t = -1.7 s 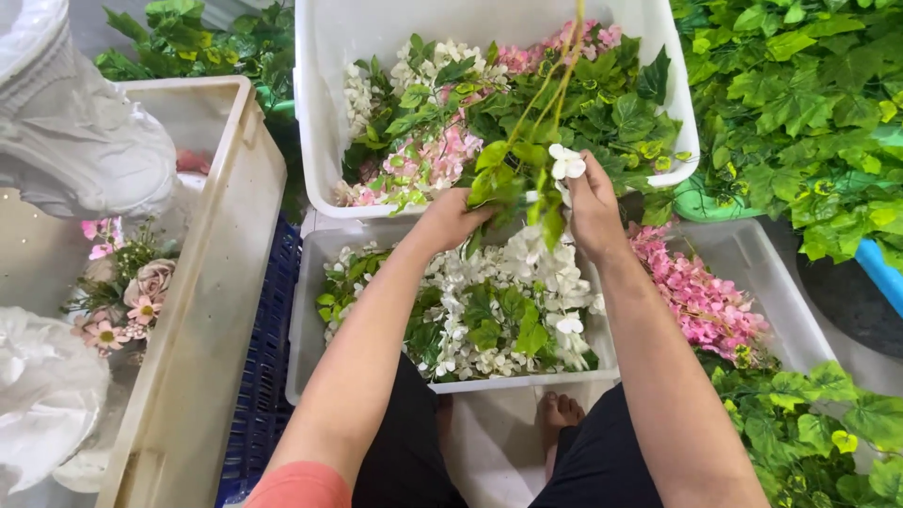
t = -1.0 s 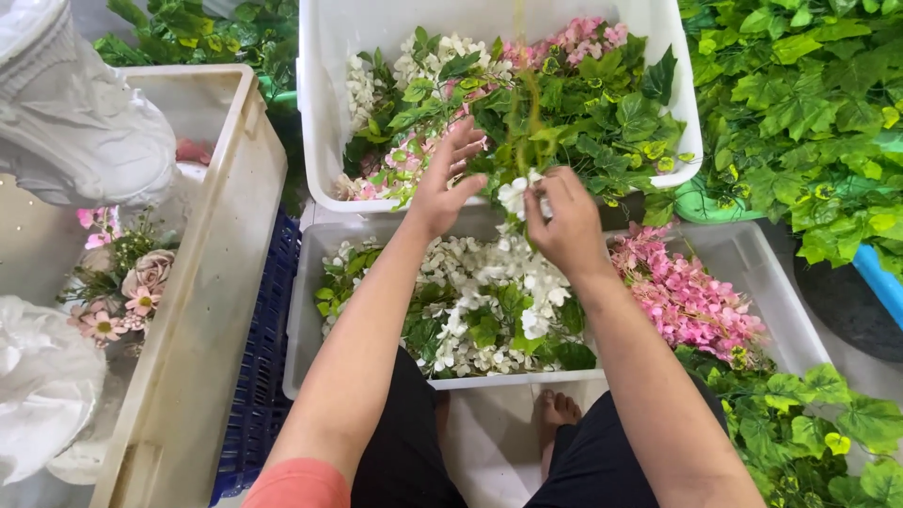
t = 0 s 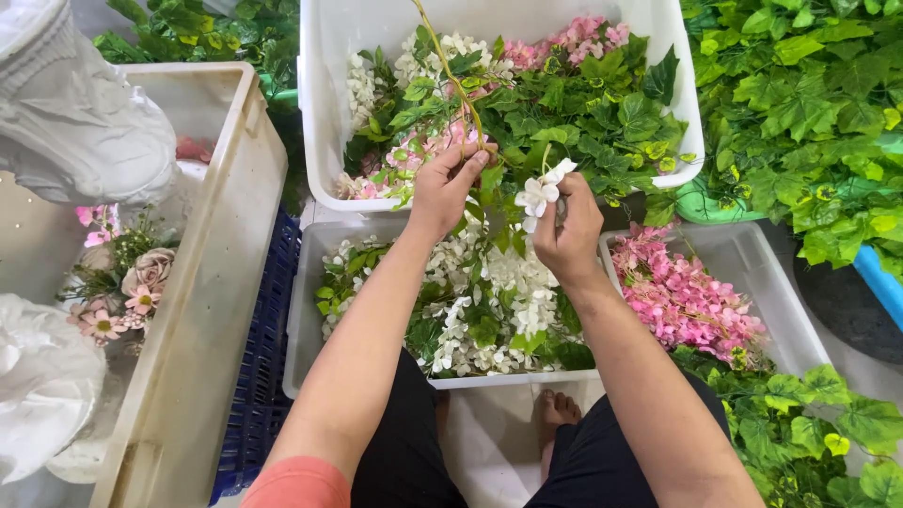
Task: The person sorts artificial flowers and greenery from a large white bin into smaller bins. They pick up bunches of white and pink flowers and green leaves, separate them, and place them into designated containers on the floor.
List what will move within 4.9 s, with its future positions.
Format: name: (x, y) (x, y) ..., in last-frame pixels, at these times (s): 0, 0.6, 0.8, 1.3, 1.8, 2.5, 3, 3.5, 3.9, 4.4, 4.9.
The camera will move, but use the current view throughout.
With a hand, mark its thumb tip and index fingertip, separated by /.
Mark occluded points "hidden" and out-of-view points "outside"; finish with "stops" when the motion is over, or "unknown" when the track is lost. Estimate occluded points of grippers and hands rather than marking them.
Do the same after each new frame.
small white blossom strand: (540, 200) (511, 210) (517, 207) (528, 193) (524, 207) (540, 194) (541, 193) (524, 206) (540, 198) (545, 193) (574, 182)
left hand: (483, 157)/(488, 152) (466, 148)/(476, 134) (464, 150)/(476, 132) (488, 163)/(475, 136) (503, 172)/(496, 163) (508, 185)/(512, 172) (511, 185)/(511, 176) (509, 183)/(509, 175) (502, 173)/(506, 169) (500, 171)/(507, 164) (480, 157)/(494, 151)
right hand: (547, 190)/(547, 187) (515, 209)/(507, 196) (524, 203)/(517, 189) (519, 199)/(513, 187) (499, 202)/(501, 205) (519, 186)/(518, 193) (517, 189)/(518, 197) (514, 193)/(522, 191) (524, 189)/(528, 190) (522, 183)/(528, 197) (552, 169)/(556, 174)

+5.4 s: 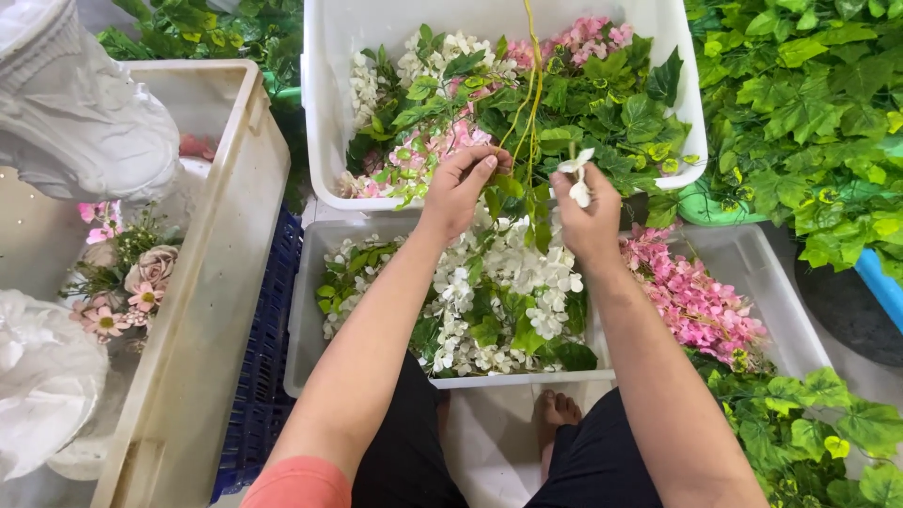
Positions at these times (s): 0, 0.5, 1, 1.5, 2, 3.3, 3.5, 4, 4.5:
white wisteria branch with yellow-green stem: (514, 219) (519, 219) (517, 228) (501, 240) (500, 239) (491, 237) (497, 238) (503, 240) (504, 243)
small white blossom strand: (578, 186) (575, 186) (558, 198) (539, 208) (546, 202) (553, 198) (555, 196) (547, 198) (557, 201)
left hand: (491, 157)/(503, 152) (502, 166)/(513, 160) (504, 176)/(513, 165) (505, 171)/(511, 159) (503, 181)/(510, 178) (479, 155)/(480, 151) (495, 162)/(496, 155) (509, 172)/(510, 164) (513, 182)/(515, 171)
right hand: (553, 177)/(552, 179) (550, 176)/(562, 173) (537, 184)/(548, 194) (518, 200)/(533, 205) (524, 192)/(537, 203) (533, 193)/(542, 202) (532, 190)/(542, 202) (526, 196)/(533, 199) (537, 179)/(543, 176)

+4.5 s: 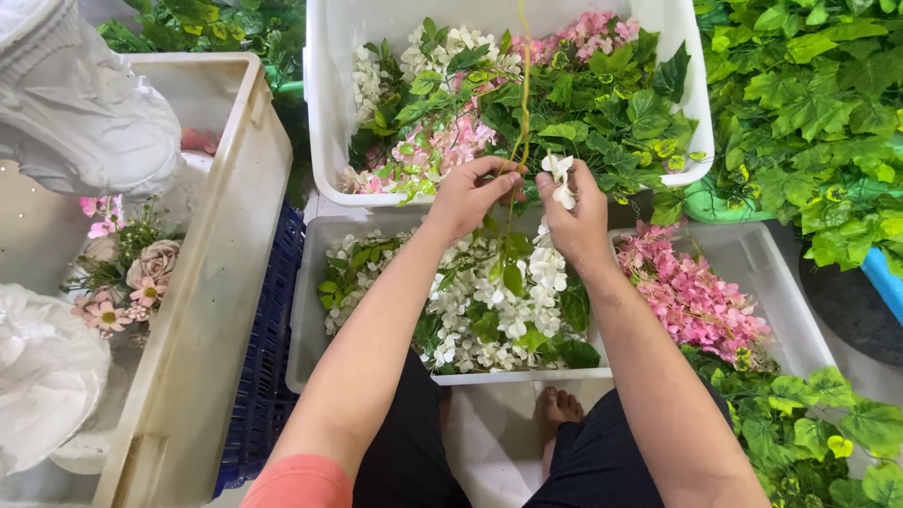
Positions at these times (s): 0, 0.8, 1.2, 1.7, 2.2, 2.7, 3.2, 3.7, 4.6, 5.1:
white wisteria branch with yellow-green stem: (505, 240) (507, 246) (498, 250) (496, 251) (492, 250) (493, 251) (505, 251) (522, 255) (527, 254) (518, 251)
small white blossom strand: (559, 198) (552, 204) (551, 210) (547, 223) (551, 230) (557, 235) (569, 224) (579, 225) (584, 225) (555, 231)
left hand: (515, 178)/(517, 168) (523, 186)/(525, 178) (523, 186)/(529, 172) (522, 180)/(525, 171) (536, 182)/(536, 166) (513, 162)/(516, 156) (528, 178)/(531, 162) (529, 191)/(542, 161) (543, 192)/(562, 161) (539, 190)/(547, 176)
right hand: (539, 175)/(545, 173) (541, 175)/(547, 181) (529, 179)/(545, 184) (538, 176)/(540, 186) (551, 168)/(551, 175) (552, 167)/(553, 177) (551, 166)/(559, 168) (570, 167)/(580, 172) (582, 153)/(591, 165) (574, 155)/(574, 165)

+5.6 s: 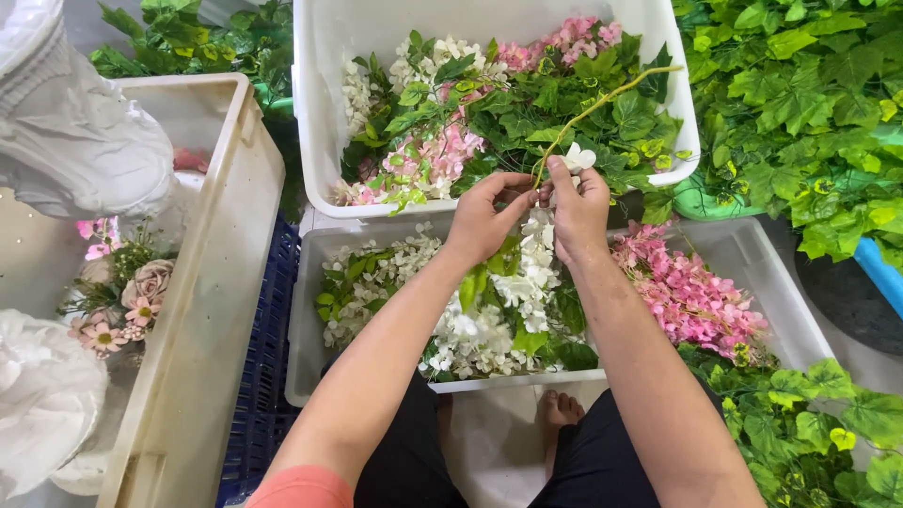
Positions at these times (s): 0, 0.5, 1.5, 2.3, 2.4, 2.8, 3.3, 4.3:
white wisteria branch with yellow-green stem: (505, 254) (502, 257) (503, 265) (484, 199) (480, 198) (475, 170) (440, 162) (430, 211)
small white blossom strand: (540, 233) (523, 251) hidden hidden hidden hidden hidden hidden
left hand: (533, 197)/(529, 180) (512, 186)/(514, 177) (533, 252)/(526, 221) (477, 225)/(471, 199) (463, 217)/(459, 193) (446, 180)/(441, 152) (391, 173)/(332, 142) (367, 179)/(363, 169)
right hand: (554, 158)/(556, 171) (529, 173)/(529, 162) (560, 165)/(555, 171) (555, 201)/(570, 195) (561, 197)/(576, 197) (538, 206)/(550, 215) (511, 205)/(508, 230) (489, 252)/(496, 247)

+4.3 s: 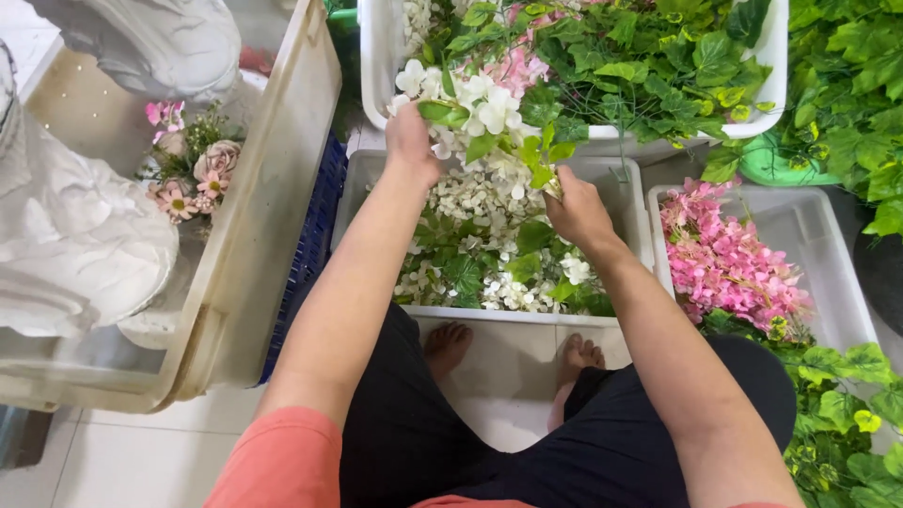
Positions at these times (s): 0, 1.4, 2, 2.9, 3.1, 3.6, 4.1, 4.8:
white wisteria branch with yellow-green stem: (491, 138) (511, 216) (494, 209) (491, 211) (492, 208) (489, 209) (512, 219) (512, 219)
left hand: (433, 96)/(428, 86) (483, 247)/(482, 214) (485, 275)/(483, 223) (471, 270)/(471, 222) (476, 274)/(471, 220) (489, 273)/(474, 226) (502, 219)/(481, 198) (615, 160)/(605, 160)
right hand: (545, 189)/(551, 186) (527, 252)/(528, 209) (496, 278)/(511, 246) (514, 271)/(503, 231) (513, 273)/(503, 230) (500, 267)/(511, 227) (514, 213)/(533, 197) (615, 175)/(614, 178)

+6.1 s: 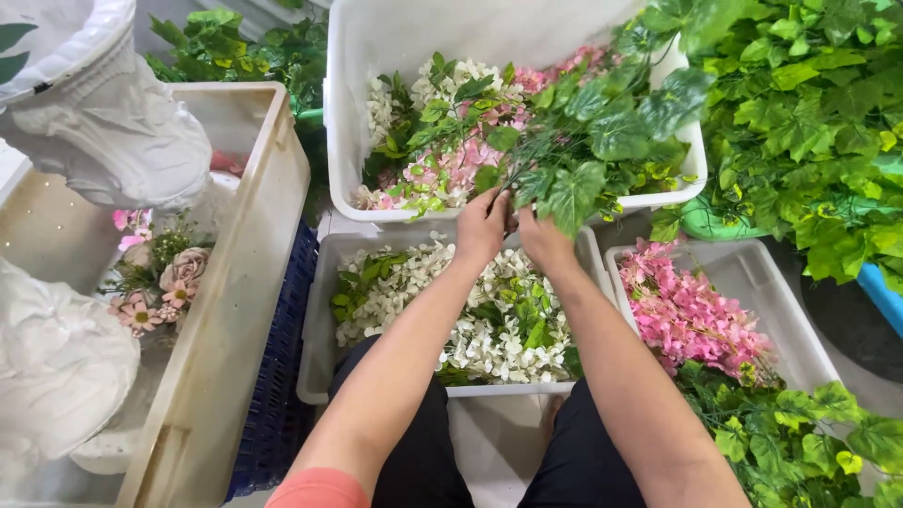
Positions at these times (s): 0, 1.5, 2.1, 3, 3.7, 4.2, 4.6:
green ivy leaf bunch: (600, 120) (505, 107) (550, 124) (557, 155) (569, 237) (548, 286) (527, 297)
left hand: (503, 194)/(512, 193) (471, 195)/(484, 194) (493, 215)/(502, 217) (487, 247)/(478, 235) (473, 294)/(463, 297) (454, 323)/(454, 320) (439, 319)/(439, 322)
right hand: (526, 231)/(526, 222) (557, 185)/(551, 177) (511, 208)/(500, 191) (499, 228)/(494, 222) (499, 309)/(512, 261) (474, 348)/(487, 302) (487, 348)/(487, 315)

